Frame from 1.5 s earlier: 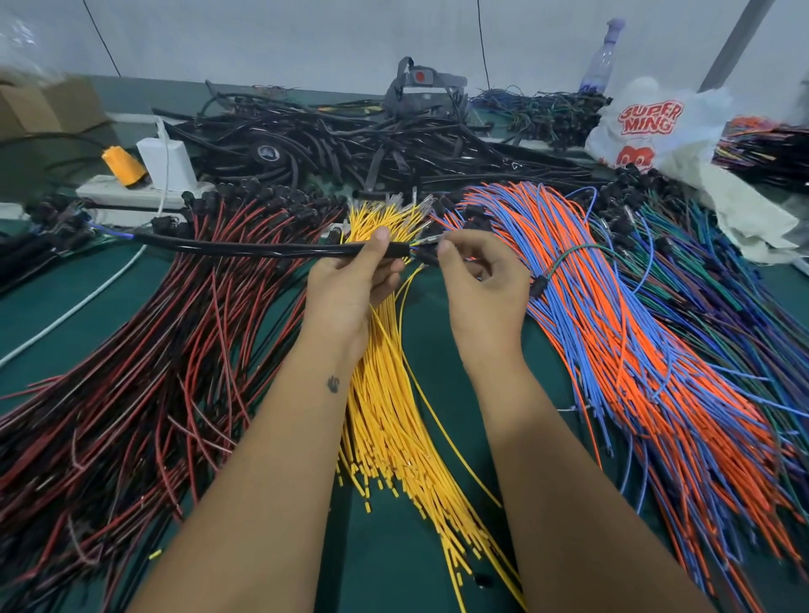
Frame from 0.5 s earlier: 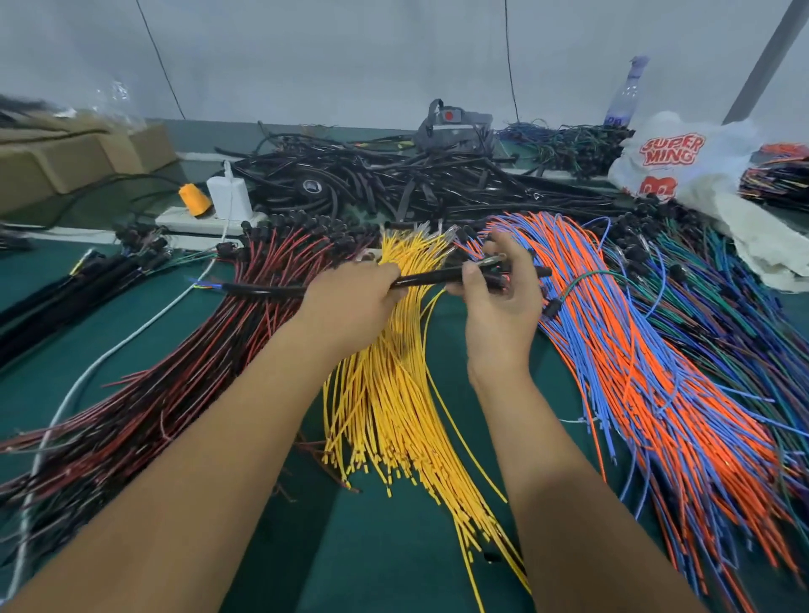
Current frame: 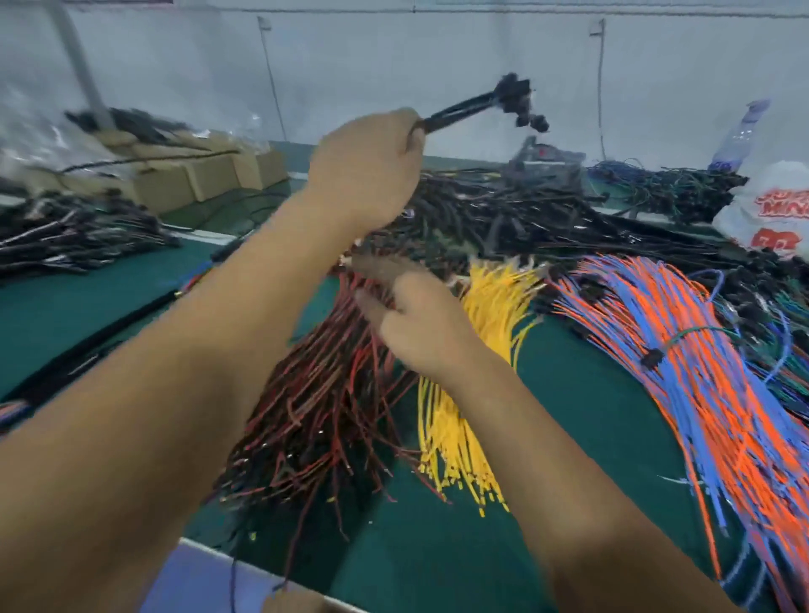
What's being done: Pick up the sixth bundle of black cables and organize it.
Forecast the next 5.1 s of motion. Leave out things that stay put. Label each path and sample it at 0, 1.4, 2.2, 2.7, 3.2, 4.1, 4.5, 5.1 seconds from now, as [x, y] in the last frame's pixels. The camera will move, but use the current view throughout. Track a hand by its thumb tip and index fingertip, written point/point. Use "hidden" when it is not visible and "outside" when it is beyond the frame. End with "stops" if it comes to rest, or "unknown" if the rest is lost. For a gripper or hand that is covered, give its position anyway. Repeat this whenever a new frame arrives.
multicolored wire bundle: hidden hidden [529, 316] [464, 309] [430, 245] [468, 352] [474, 360] [473, 361]
left hand: [415, 123]/[412, 132] [439, 319]/[432, 323] [519, 315]/[524, 338] [501, 233]/[517, 252] [444, 216]/[454, 232] [458, 292]/[471, 292] [468, 294]/[486, 302] [492, 305]/[521, 307]
right hand: [361, 291]/[347, 262] [475, 360]/[459, 348] [586, 309]/[566, 301] [504, 348]/[468, 332] [513, 352]/[512, 346] [508, 366]/[514, 373] [577, 326]/[576, 332] [487, 366]/[493, 382]

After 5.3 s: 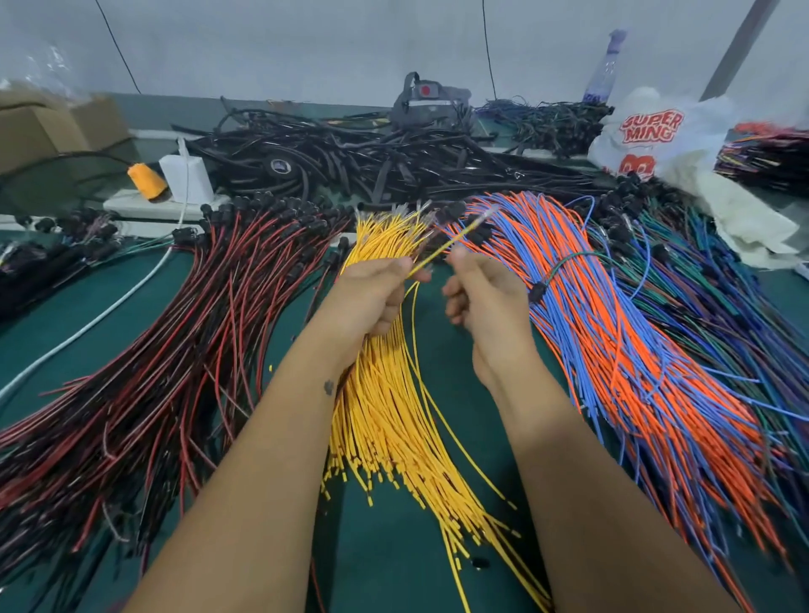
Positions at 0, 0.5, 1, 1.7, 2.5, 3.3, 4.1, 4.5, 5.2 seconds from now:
multicolored wire bundle: [379, 303] [409, 307] [359, 292] [371, 287] [375, 285] [422, 320] [379, 325] [356, 325] [364, 360]
left hand: [406, 257]/[429, 277] [430, 288]/[455, 291] [368, 255]/[383, 261] [376, 258]/[394, 269] [393, 255]/[407, 273] [430, 273]/[448, 285] [369, 236]/[388, 245] [287, 241]/[294, 235] [355, 245]/[368, 255]
right hand: [454, 249]/[448, 273] [483, 258]/[458, 270] [484, 271]/[470, 262] [456, 302]/[477, 283] [472, 304]/[493, 291] [466, 260]/[472, 266] [401, 284]/[399, 283] [341, 337]/[367, 351] [376, 360]/[368, 383]

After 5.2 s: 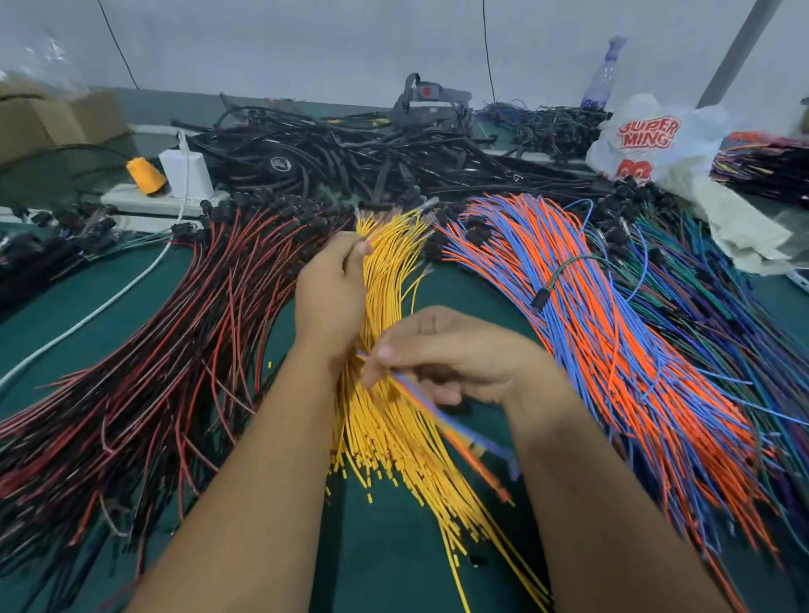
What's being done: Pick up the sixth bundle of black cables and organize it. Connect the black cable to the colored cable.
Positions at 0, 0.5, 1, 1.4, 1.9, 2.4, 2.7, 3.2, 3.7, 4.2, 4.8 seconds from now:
multicolored wire bundle: [364, 358] [408, 349] [509, 374] [507, 377] [505, 371] [507, 372] [486, 373] [393, 345] [394, 348] [388, 353] [393, 377]
left hand: [356, 243]/[369, 253] [418, 223]/[442, 234] [514, 272]/[539, 289] [515, 275]/[543, 287] [507, 271]/[535, 280] [510, 273]/[538, 281] [489, 265]/[515, 275] [380, 255]/[386, 262] [383, 258]/[406, 258] [372, 249]/[397, 247] [416, 268]/[413, 299]
right hand: [377, 357]/[369, 380] [504, 223]/[484, 223] [664, 294]/[654, 300] [682, 289]/[691, 298] outside [749, 245]/[709, 266] [799, 184]/[798, 185] [471, 206]/[444, 226] [403, 277]/[399, 287] [411, 250]/[421, 296] [458, 238]/[453, 254]

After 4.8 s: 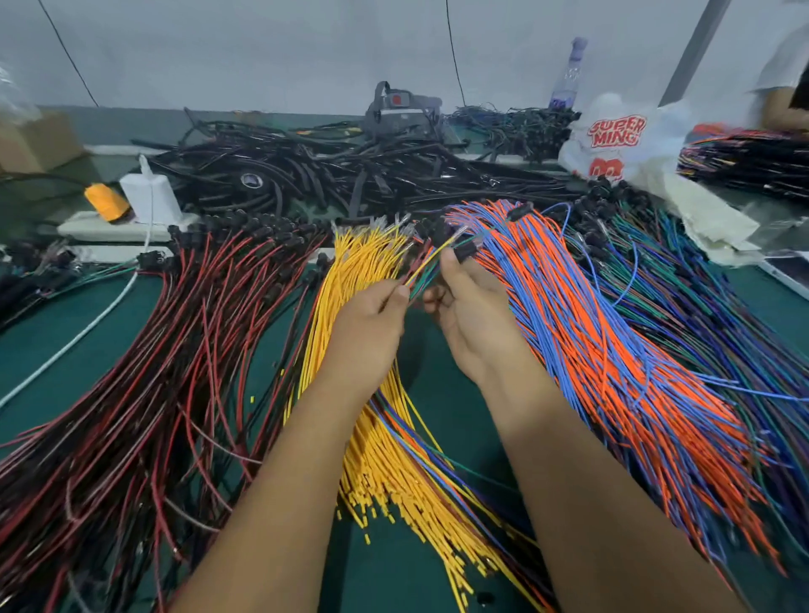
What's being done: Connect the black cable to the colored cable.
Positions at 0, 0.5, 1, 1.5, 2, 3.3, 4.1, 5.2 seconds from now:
multicolored wire bundle: [383, 402] [380, 400] [421, 293] [500, 215] [542, 247] [550, 251] [501, 273] [542, 281]
left hand: [400, 286]/[399, 319] [399, 280]/[412, 321] [398, 308]/[419, 331] [375, 280]/[376, 305] [385, 307]/[395, 297] [374, 296]/[381, 291] [285, 248]/[347, 246] [375, 290]/[382, 277]
right hand: [440, 253]/[436, 270] [417, 259]/[402, 269] [497, 219]/[489, 223] [524, 195]/[519, 190] [408, 277]/[404, 287] [407, 292]/[402, 296] [365, 310]/[365, 312] [404, 289]/[398, 281]

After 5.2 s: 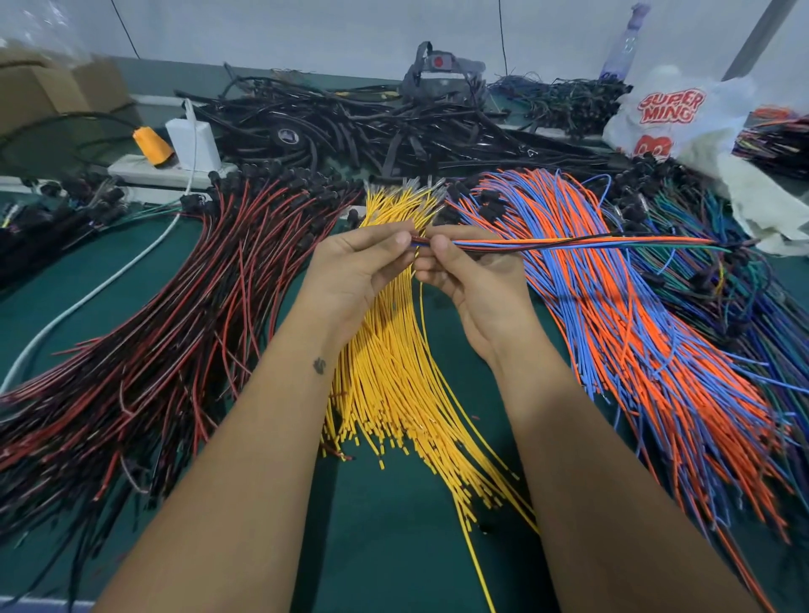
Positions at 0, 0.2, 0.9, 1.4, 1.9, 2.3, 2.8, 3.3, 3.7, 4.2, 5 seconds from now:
multicolored wire bundle: [575, 241] [575, 235] [570, 234] [567, 235] [563, 235] [566, 233] [573, 235] [557, 242] [568, 235] [575, 250] [566, 246]
black sleeve tube: hidden hidden hidden hidden hidden hidden hidden [397, 145] [356, 135] [324, 190] [332, 190]
left hand: [406, 240]/[414, 229] [408, 241]/[416, 233] [400, 230]/[411, 225] [398, 230]/[405, 216] [395, 227]/[403, 211] [400, 227]/[405, 214] [367, 174]/[383, 172] [386, 188]/[375, 197] [331, 178]/[345, 179] [346, 232]/[355, 228] [365, 227]/[373, 239]
right hand: [434, 242]/[429, 233] [438, 240]/[433, 234] [433, 239]/[431, 238] [439, 236]/[436, 236] [440, 237]/[438, 233] [435, 238]/[434, 235] [437, 236]/[439, 233] [424, 242]/[425, 239] [436, 238]/[437, 236] [440, 252]/[440, 250] [433, 249]/[432, 249]

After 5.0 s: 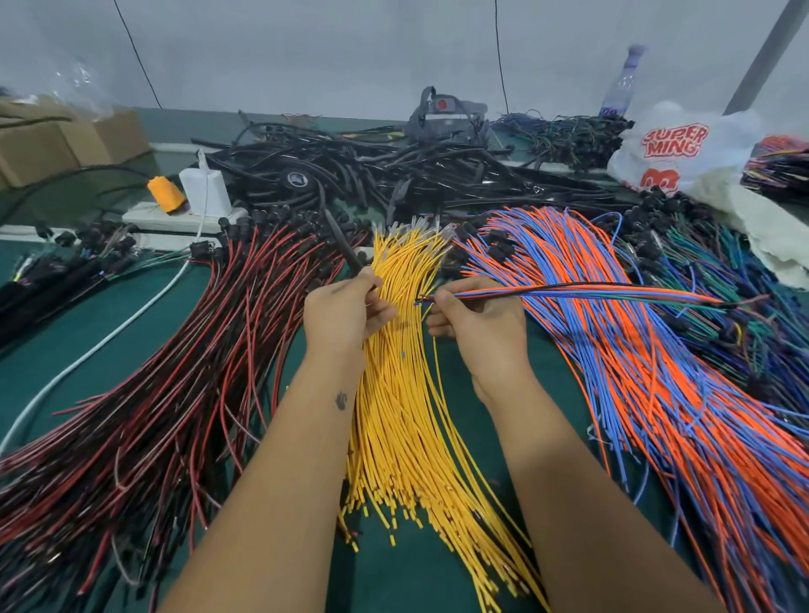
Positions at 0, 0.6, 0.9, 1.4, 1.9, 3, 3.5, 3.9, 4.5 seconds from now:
multicolored wire bundle: [582, 291] [590, 291] [593, 295] [585, 298] [587, 298] [588, 300] [590, 298] [594, 303] [588, 314]
black sleeve tube: [339, 236] [268, 238] [257, 294] [287, 277] [295, 270] [253, 263] [261, 252] [247, 254] [254, 260]
left hand: [373, 272]/[381, 284] [371, 266]/[378, 257] [389, 277]/[399, 270] [403, 273]/[409, 273] [403, 262]/[409, 272] [402, 273]/[408, 266] [412, 272]/[417, 272] [421, 281]/[428, 282] [425, 288]/[429, 282]
right hand: [442, 294]/[441, 294] [450, 287]/[447, 286] [445, 281]/[443, 280] [441, 279]/[438, 277] [443, 280]/[441, 277] [443, 285]/[442, 285] stops

